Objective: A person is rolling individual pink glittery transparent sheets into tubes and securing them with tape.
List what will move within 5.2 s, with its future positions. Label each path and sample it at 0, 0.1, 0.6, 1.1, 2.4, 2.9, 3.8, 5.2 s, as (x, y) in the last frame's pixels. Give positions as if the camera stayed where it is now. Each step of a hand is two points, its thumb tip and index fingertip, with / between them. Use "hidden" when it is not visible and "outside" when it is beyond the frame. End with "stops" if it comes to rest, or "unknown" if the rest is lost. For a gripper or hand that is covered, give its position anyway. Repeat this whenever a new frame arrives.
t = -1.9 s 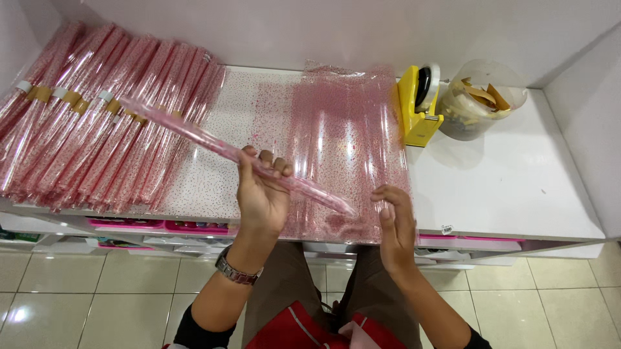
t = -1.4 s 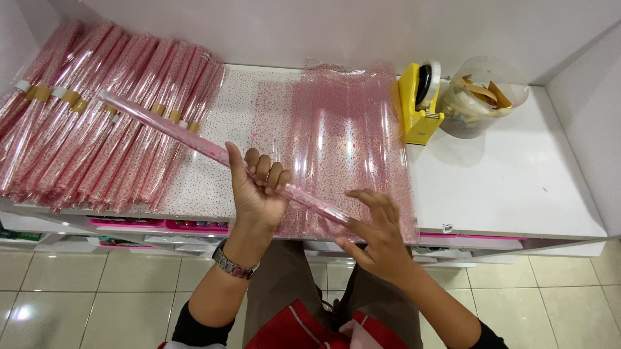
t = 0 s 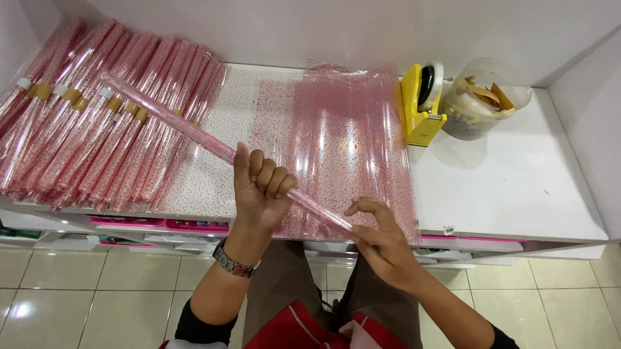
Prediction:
rolled pink glitter sheet tube: (229, 155) (217, 165) (223, 157) (215, 159) (314, 190) (253, 162) (261, 156) (296, 169)
left hand: (241, 146)/(250, 182) (218, 175)/(244, 197) (239, 140)/(246, 177) (227, 146)/(237, 184) (313, 174)/(300, 150) (232, 154)/(261, 169) (243, 141)/(267, 170) (291, 161)/(292, 152)
right hand: (355, 234)/(347, 237) (358, 256)/(352, 228) (367, 221)/(343, 232) (351, 242)/(331, 232) (352, 244)/(335, 217) (332, 244)/(338, 226) (362, 282)/(345, 252) (488, 99)/(486, 82)

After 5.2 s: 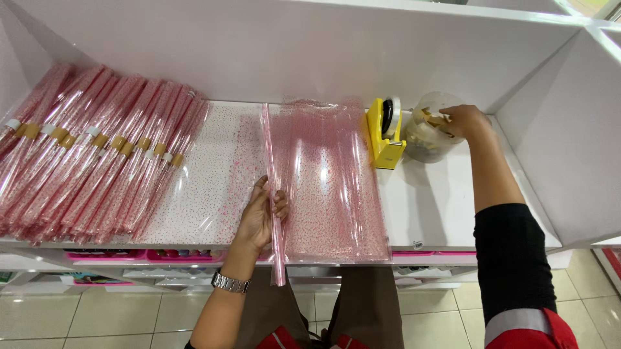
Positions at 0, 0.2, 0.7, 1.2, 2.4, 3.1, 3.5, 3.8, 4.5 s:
rolled pink glitter sheet tube: (274, 194) (273, 194) (276, 190) (274, 188) (318, 185) (317, 188) (328, 190) (323, 185) (331, 189)
brown paper strip: (434, 120) (431, 118) (433, 119) (438, 103) (319, 215) (324, 214) (321, 211) (317, 211) (315, 211)
left hand: (269, 186)/(270, 178) (270, 186)/(269, 178) (272, 186)/(272, 180) (270, 186)/(271, 180) (314, 220)/(309, 190) (315, 216)/(310, 188) (318, 216)/(313, 203) (313, 211)/(315, 226) (320, 215)/(323, 235)
right hand: (443, 125)/(441, 111) (437, 124)/(433, 113) (438, 114)/(439, 113) (445, 104)/(442, 96) (320, 211)/(321, 206) (316, 217)/(316, 197) (318, 211)/(316, 203) (321, 213)/(320, 197) (320, 216)/(329, 174)

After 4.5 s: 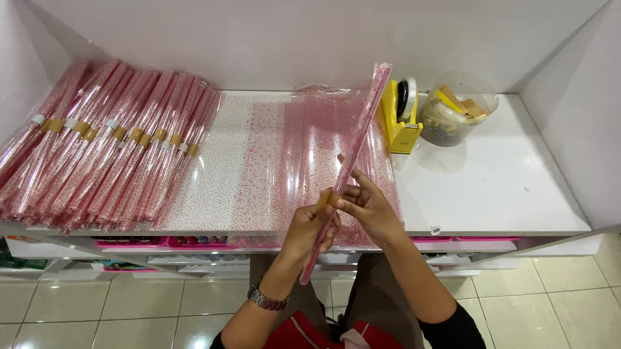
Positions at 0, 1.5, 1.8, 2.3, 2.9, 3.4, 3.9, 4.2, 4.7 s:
rolled pink glitter sheet tube: (344, 175) (350, 185) (348, 180) (308, 166) (306, 168) (306, 165) (328, 163) stops
brown paper strip: (328, 198) (343, 207) (340, 203) (309, 188) (306, 188) (307, 183) (322, 192) stops
piece of clear tape: hidden hidden hidden hidden hidden (414, 143) (352, 201) (334, 189) (326, 191)
left hand: (333, 201)/(337, 222) (336, 210)/(345, 227) (338, 209)/(335, 213) (309, 195)/(305, 201) (307, 196)/(303, 201) (306, 193)/(303, 197) (323, 199)/(318, 205) stops
right hand: (333, 203)/(342, 160) (340, 214)/(348, 162) (329, 210)/(345, 159) (419, 117)/(419, 116) (420, 115)/(423, 119) (410, 138)/(413, 146) (352, 205)/(358, 152) (335, 190)/(335, 184) (322, 188)/(331, 175)

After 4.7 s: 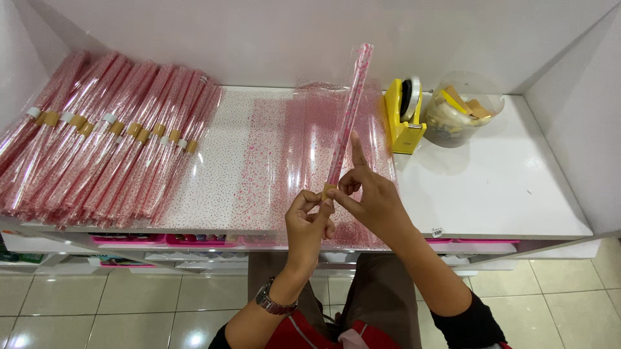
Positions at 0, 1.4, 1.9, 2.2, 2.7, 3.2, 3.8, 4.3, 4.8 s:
rolled pink glitter sheet tube: (336, 165) (115, 117) (117, 134) stops
brown paper strip: (330, 190) (115, 117) (122, 125) stops
pink speckled transparent sheet: hidden hidden hidden (332, 168) (330, 167) (322, 169) (328, 172) (340, 179) (336, 173)
left hand: (330, 199)/(323, 206) (106, 150)/(98, 136) (217, 186)/(212, 162) (278, 242)/(291, 221) (264, 233)/(268, 230) (254, 216)/(261, 216) (278, 194)/(271, 195) (348, 239)/(373, 227) (366, 237)/(391, 223)
right hand: (325, 188)/(335, 175) (404, 165)/(404, 153) (383, 177)/(389, 167) (376, 183)/(384, 162) (378, 181)/(382, 163) (389, 176)/(390, 163) (362, 227)/(349, 207) (414, 215)/(404, 182) (377, 162)/(385, 134)

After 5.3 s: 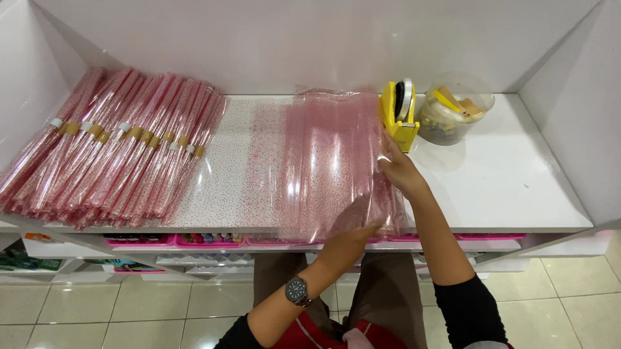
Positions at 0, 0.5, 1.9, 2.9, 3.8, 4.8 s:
pink speckled transparent sheet: (332, 170) (330, 172) (408, 156) (317, 183) (315, 179) (311, 187)
left hand: (362, 244)/(381, 220) (387, 237)/(386, 224) (363, 211)/(377, 208) (346, 231)/(336, 216) (336, 221)/(338, 207) (319, 261)/(316, 263)
right hand: (378, 161)/(383, 129) (374, 156)/(371, 133) (463, 60)/(417, 14) (326, 260)/(316, 259) (356, 128)/(341, 128) (360, 169)/(349, 152)

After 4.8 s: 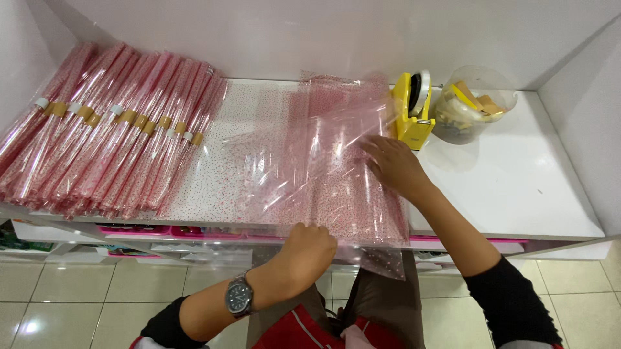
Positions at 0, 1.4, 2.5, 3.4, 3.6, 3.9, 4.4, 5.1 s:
pink speckled transparent sheet: (315, 179) (311, 177) (304, 176) (256, 172) stops
stack of pink glitter sheets: (347, 160) (347, 160) (337, 156) (299, 156) stops
left hand: (321, 257)/(318, 260) (364, 192)/(363, 156) (354, 190)/(355, 154) (309, 142)/(316, 135) (292, 122)/(318, 131) (285, 121)/(317, 124) stops
right hand: (368, 163)/(358, 145) (364, 168)/(371, 164) (375, 173)/(394, 138) (313, 172)/(312, 161) (316, 172)/(315, 159) (315, 170)/(314, 160) (313, 171)/(317, 163) (314, 171)/(314, 158)

